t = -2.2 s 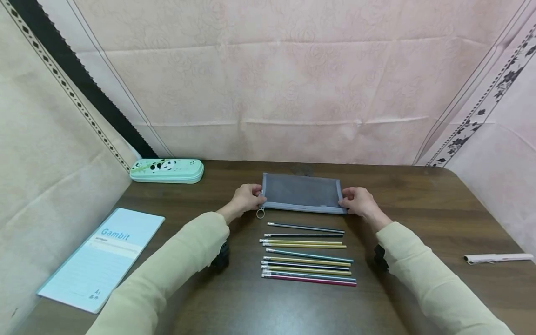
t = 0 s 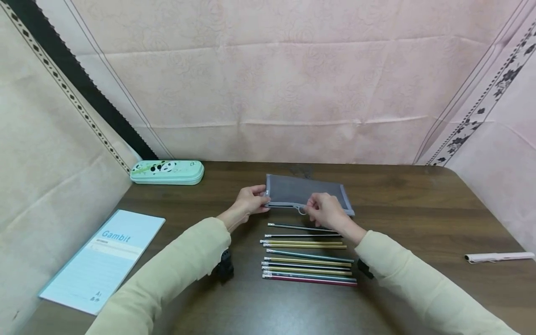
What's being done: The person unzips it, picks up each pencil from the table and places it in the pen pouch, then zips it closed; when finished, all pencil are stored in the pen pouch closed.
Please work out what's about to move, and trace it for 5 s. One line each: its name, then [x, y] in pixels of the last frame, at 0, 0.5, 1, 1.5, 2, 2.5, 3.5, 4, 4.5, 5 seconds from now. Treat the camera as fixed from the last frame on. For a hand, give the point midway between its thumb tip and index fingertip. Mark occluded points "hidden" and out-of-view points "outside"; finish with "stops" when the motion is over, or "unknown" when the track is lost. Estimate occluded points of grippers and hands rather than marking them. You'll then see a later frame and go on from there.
gray mesh pen pouch: [307, 193] [298, 191] [298, 189] [301, 194] [307, 196] [310, 192] [309, 189] [309, 189] [310, 190] [319, 193]
left hand: [267, 193] [257, 192] [256, 191] [260, 193] [263, 194] [260, 186] [302, 198] [302, 198] [306, 198] [321, 203]
right hand: [304, 210] [334, 207] [354, 206] [349, 201] [342, 197] stops

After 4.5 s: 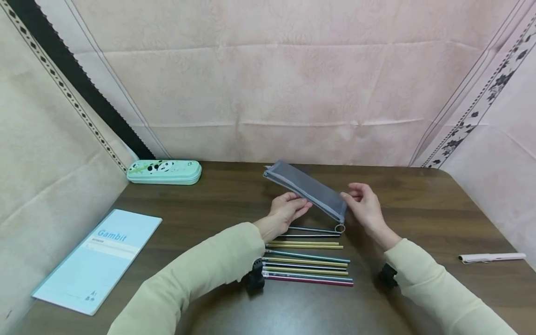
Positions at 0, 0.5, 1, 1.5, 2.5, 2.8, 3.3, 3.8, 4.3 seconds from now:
gray mesh pen pouch: [307, 191] [317, 193] [341, 206] [348, 210] stops
blue-gray pencil: [308, 230] [308, 230] [308, 230] [301, 224] [328, 205] [333, 204] hidden hidden hidden
black pencil: [305, 236] [305, 236] [305, 236] [305, 236] [305, 236] [305, 236] [305, 236] [300, 233] [281, 215]
left hand: [304, 199] [318, 204] [301, 215] [280, 225] [329, 207] [332, 208] [299, 222] [289, 233] [275, 220]

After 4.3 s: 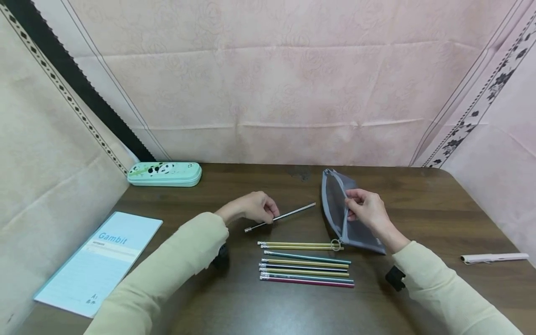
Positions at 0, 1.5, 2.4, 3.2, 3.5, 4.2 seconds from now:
yellow pencil: [299, 244] [299, 244] [293, 239] [316, 211] [328, 207] hidden
left hand: [275, 221] [316, 215] [289, 239] [316, 207] [328, 203] [325, 206]

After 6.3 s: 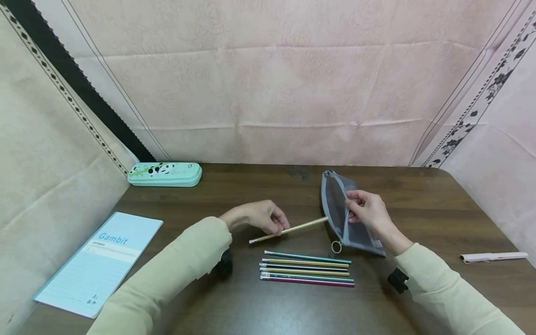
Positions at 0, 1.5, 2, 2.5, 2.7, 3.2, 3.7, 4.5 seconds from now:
teal pencil: [307, 257] [307, 257] [307, 257] [305, 255] [297, 249] [295, 216] [322, 211] hidden
left hand: [283, 233] [325, 219] [298, 250] [292, 253] [284, 249] [291, 220] [322, 208] [336, 210]

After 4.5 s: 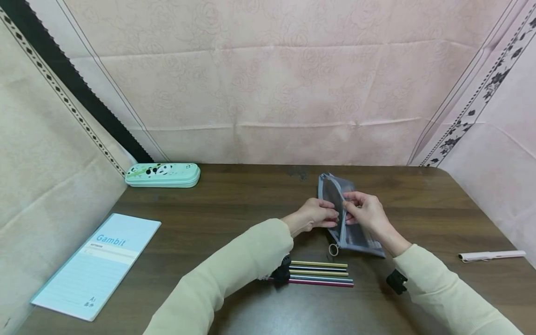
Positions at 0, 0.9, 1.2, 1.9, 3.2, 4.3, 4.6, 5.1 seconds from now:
yellow pencil: [313, 263] [313, 263] [304, 263] [291, 255] [335, 207] hidden hidden hidden
navy blue pencil: [313, 268] [313, 268] [313, 268] [313, 268] [313, 268] [313, 268] [313, 268] [300, 265]
left hand: [335, 210] [300, 258] [298, 260] [283, 254] [334, 205] [298, 261] [298, 263] [296, 265]

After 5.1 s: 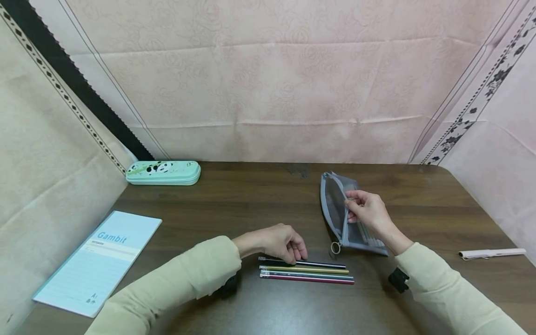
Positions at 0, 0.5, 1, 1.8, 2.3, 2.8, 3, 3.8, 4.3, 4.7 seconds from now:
navy blue pencil: [302, 262] [301, 255] [312, 214] [336, 202] hidden hidden hidden hidden hidden hidden
yellow pencil: [304, 269] [304, 269] [304, 269] [304, 269] [304, 269] [304, 269] [304, 269] [306, 265] [304, 241] [312, 216]
left hand: [297, 262] [296, 256] [313, 213] [337, 204] [327, 215] [302, 262] [300, 265] [297, 266] [296, 246] [313, 215]

